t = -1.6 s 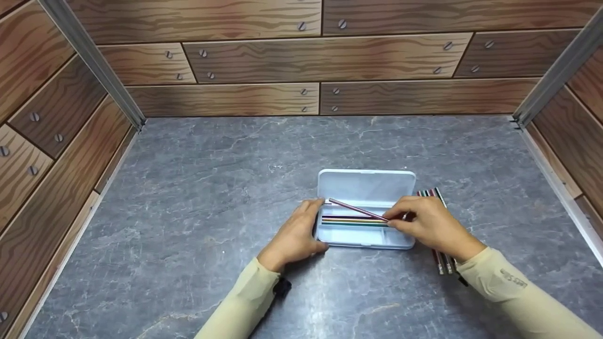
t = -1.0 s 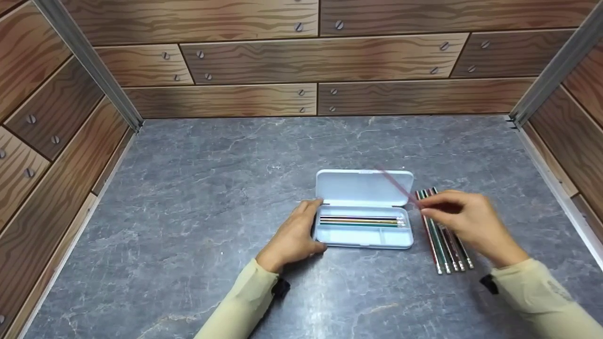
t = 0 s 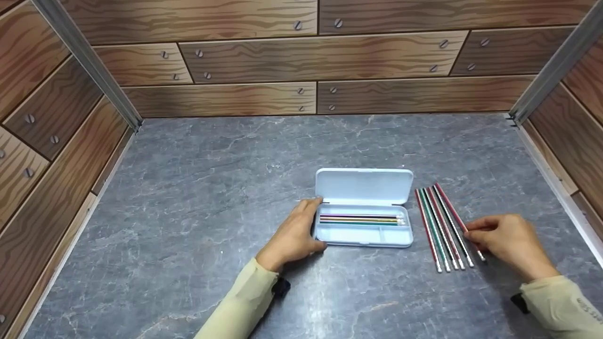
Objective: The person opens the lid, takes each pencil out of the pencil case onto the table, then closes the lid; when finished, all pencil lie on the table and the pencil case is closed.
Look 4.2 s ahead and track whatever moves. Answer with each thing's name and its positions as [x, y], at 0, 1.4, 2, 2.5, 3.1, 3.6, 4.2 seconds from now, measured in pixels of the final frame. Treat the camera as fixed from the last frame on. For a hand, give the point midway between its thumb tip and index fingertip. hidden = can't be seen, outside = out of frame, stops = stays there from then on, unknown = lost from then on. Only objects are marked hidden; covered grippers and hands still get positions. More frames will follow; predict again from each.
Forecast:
black striped pencil: [362, 216] [362, 216] [359, 217] [360, 216] [364, 207] [405, 188] [464, 196]
right hand: [469, 234] [393, 211] [384, 218] [384, 220] [390, 216] [427, 209] [474, 217]

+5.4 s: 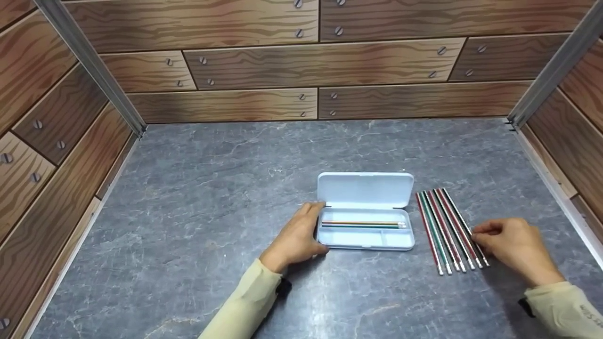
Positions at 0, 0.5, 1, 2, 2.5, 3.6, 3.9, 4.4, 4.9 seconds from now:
yellow pencil: [364, 223] [364, 223] [364, 223] [361, 219] [362, 219] [453, 193] [472, 211] [472, 224] [471, 225]
right hand: [476, 236] [427, 213] [392, 222] [389, 226] [389, 227] [471, 219] [484, 232] [486, 241] [485, 240]

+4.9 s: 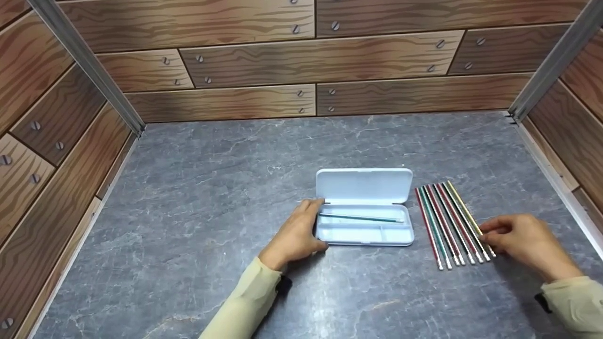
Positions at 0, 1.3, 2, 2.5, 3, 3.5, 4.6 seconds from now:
teal pencil: [362, 218] [362, 218] [360, 218] [360, 221] [359, 220] [361, 213] [446, 194]
right hand: [485, 235] [396, 216] [388, 222] [387, 223] [387, 224] [390, 222] [479, 218]

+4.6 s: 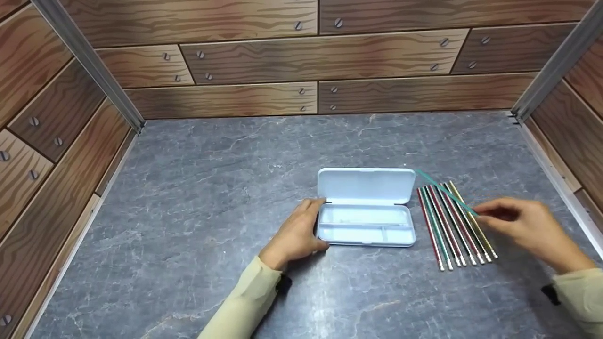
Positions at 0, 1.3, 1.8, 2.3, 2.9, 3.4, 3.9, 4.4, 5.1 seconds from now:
teal pencil: [451, 196] [483, 220] [476, 211] stops
teal pencil: [367, 225] [367, 225] [367, 225] [367, 225] [361, 224] [359, 223] [366, 212] [452, 189] [490, 209]
right hand: [480, 218] [496, 236] [459, 207] [396, 216] [382, 227] [382, 227] [396, 222] [476, 210] [505, 222]

